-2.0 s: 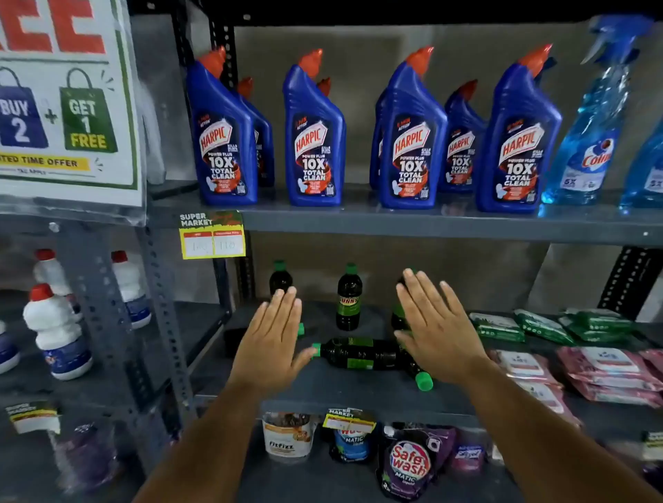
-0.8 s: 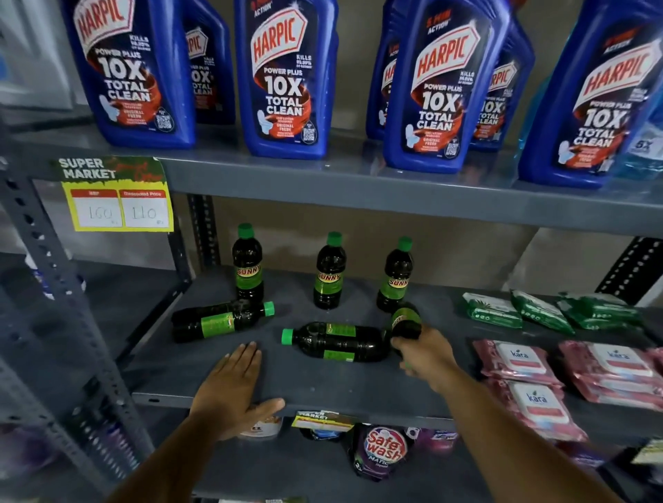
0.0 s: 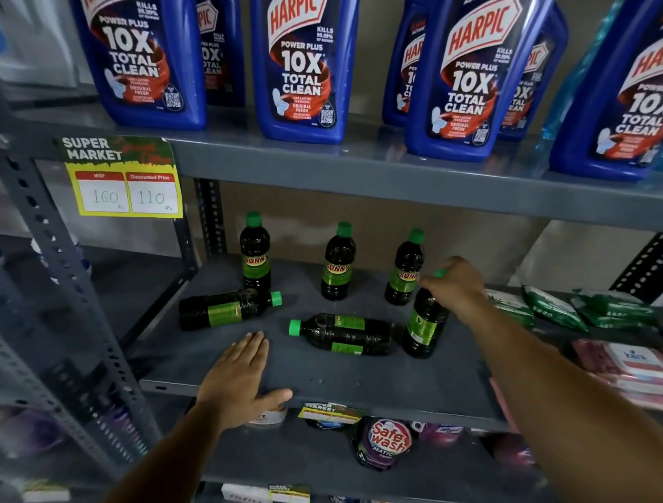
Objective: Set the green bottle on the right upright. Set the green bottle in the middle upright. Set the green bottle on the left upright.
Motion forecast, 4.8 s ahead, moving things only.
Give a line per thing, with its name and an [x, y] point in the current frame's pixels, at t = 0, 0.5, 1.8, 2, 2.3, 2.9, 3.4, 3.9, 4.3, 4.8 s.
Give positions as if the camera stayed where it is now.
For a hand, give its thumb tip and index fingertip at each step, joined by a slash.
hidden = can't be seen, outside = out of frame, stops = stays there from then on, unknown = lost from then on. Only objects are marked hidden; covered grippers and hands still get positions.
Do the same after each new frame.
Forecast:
dark bottle with green cap and label: [345, 334] [345, 334] [330, 331] [326, 319] [331, 303] stops
dark bottle with green cap and label: [227, 309] [227, 309] [227, 309] [227, 309] [227, 309] [227, 309] [227, 309] [227, 309] [224, 309] [215, 293]
left hand: [289, 390]/[264, 334] [289, 389]/[264, 336] [277, 392]/[255, 329] [277, 392]/[255, 327] [278, 393]/[256, 328] [277, 391]/[255, 327] [277, 391]/[255, 327] [267, 390]/[250, 329] [234, 383]/[212, 334] [234, 386]/[210, 344]
right hand: [418, 278]/[436, 274] [403, 302]/[437, 287] [351, 352]/[340, 304] [333, 337]/[338, 296] [317, 326]/[340, 296] [311, 325]/[346, 296] [309, 332]/[348, 298] [267, 348]/[274, 317] [252, 318]/[248, 282] [233, 286]/[240, 265]

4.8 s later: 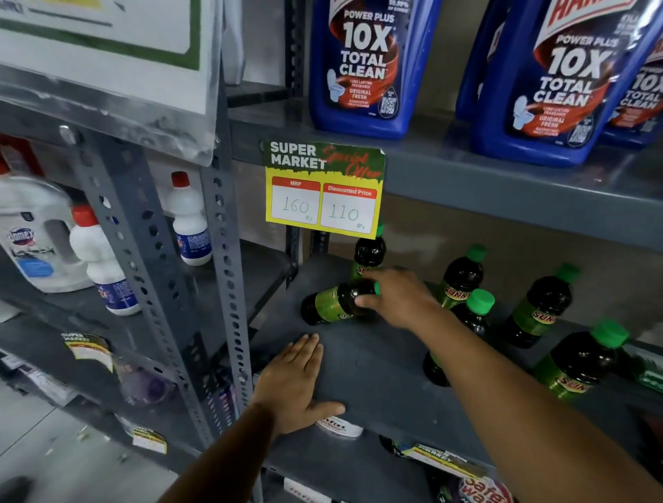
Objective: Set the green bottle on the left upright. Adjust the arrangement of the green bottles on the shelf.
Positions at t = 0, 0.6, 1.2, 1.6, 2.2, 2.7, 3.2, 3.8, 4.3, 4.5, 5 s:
dark bottle with green cap and label: [575, 365] [575, 365] [575, 365] [575, 365] [575, 365] [575, 365] [575, 365] [575, 365] [569, 378] [569, 403] [575, 409]
dark bottle with green cap and label: [461, 330] [461, 330] [461, 330] [461, 330] [461, 330] [461, 330] [457, 351] [452, 373] stops
dark bottle with green cap and label: [338, 303] [358, 308] [359, 310] [359, 309] [351, 322] [340, 341] stops
left hand: [343, 403]/[316, 349] [345, 403]/[315, 340] [346, 402]/[317, 342] [339, 407]/[317, 333] [333, 412]/[311, 320] [334, 415]/[310, 323] [337, 416]/[313, 323] stops
right hand: [356, 298]/[361, 275] [350, 271]/[363, 261] [345, 329]/[364, 298] [343, 344]/[366, 306] [346, 360]/[361, 325] [389, 377]/[437, 356] [425, 383]/[459, 360] [486, 401]/[537, 392] [520, 400]/[556, 401] [512, 425]/[557, 420] [513, 429]/[556, 426]

